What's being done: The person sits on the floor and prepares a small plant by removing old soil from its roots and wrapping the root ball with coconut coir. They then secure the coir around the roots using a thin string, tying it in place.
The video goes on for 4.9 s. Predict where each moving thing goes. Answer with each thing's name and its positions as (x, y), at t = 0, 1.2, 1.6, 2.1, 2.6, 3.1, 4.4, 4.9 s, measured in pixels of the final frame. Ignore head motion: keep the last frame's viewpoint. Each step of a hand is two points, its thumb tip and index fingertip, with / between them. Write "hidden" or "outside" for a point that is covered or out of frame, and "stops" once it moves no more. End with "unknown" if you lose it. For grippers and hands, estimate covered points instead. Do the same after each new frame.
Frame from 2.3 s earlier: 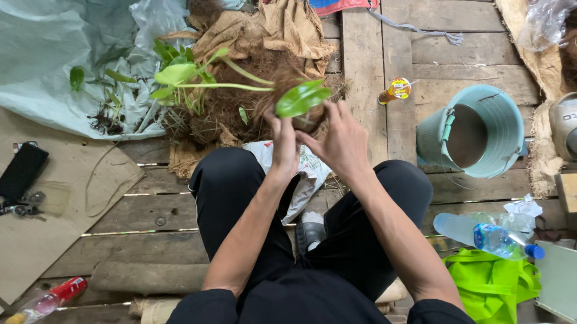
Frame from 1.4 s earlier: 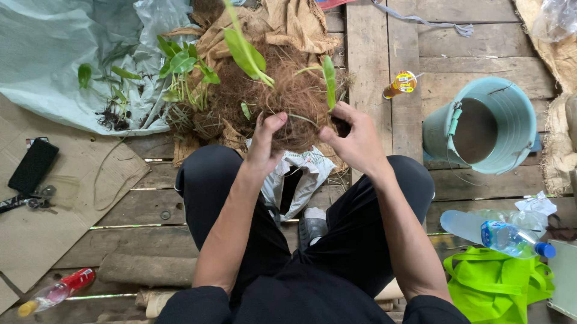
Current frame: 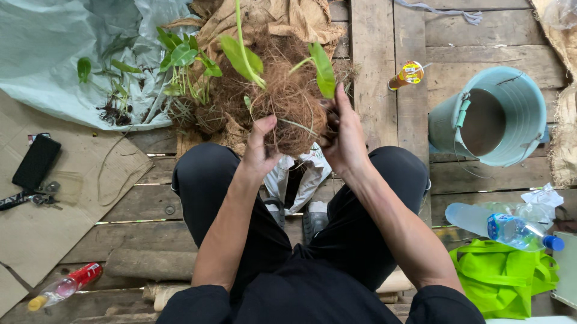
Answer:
leafy plant with coir-wrapped root ball: (293, 117) (322, 98) (324, 108) (305, 103) (329, 92) (307, 118) (308, 118) (306, 128)
left hand: (267, 119)/(280, 122) (320, 111)/(300, 78) (307, 111)/(314, 96) (293, 105)/(270, 96) (320, 120)/(293, 77) (287, 112)/(301, 115) (296, 110)/(308, 99) (285, 112)/(304, 111)
right hand: (343, 85)/(325, 104) (320, 118)/(339, 90) (335, 124)/(337, 108) (352, 106)/(342, 107) (335, 97)/(331, 92) (329, 111)/(333, 103) (315, 152)/(327, 97) (345, 136)/(330, 114)

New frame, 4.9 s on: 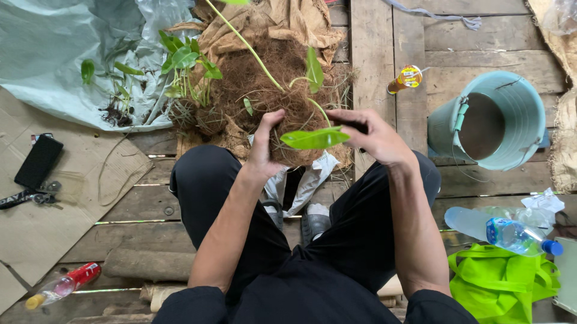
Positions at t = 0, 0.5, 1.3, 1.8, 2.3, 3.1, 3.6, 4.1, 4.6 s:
leafy plant with coir-wrapped root ball: (300, 129) (307, 137) (303, 136) (296, 123) (268, 112) (318, 83) (300, 96) (277, 94) (298, 101)
left hand: (279, 112)/(298, 112) (299, 128)/(307, 110) (293, 108)/(306, 108) (279, 103)/(293, 103) (238, 97)/(255, 90) (280, 109)/(275, 83) (283, 104)/(298, 98) (259, 94)/(268, 97) (319, 119)/(276, 84)
right hand: (337, 136)/(323, 115) (332, 106)/(334, 124) (303, 130)/(312, 118) (322, 109)/(314, 102) (301, 116)/(306, 117) (327, 98)/(322, 97) (320, 108)/(323, 125) (326, 102)/(305, 124) (319, 108)/(315, 122)

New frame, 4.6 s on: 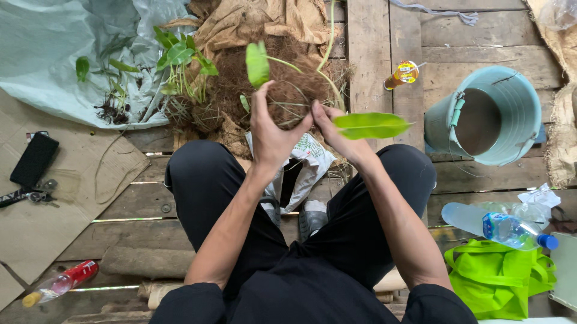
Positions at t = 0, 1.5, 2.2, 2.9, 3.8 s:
leafy plant with coir-wrapped root ball: (294, 97) (296, 146) (297, 137) (292, 116) (283, 98)
left hand: (316, 116)/(271, 80) (289, 131)/(299, 127) (287, 123)/(298, 120) (284, 107)/(288, 104) (266, 93)/(279, 89)
right hand: (315, 105)/(311, 119) (330, 121)/(327, 120) (324, 107)/(325, 108) (319, 102)/(321, 102) (298, 127)/(292, 140)

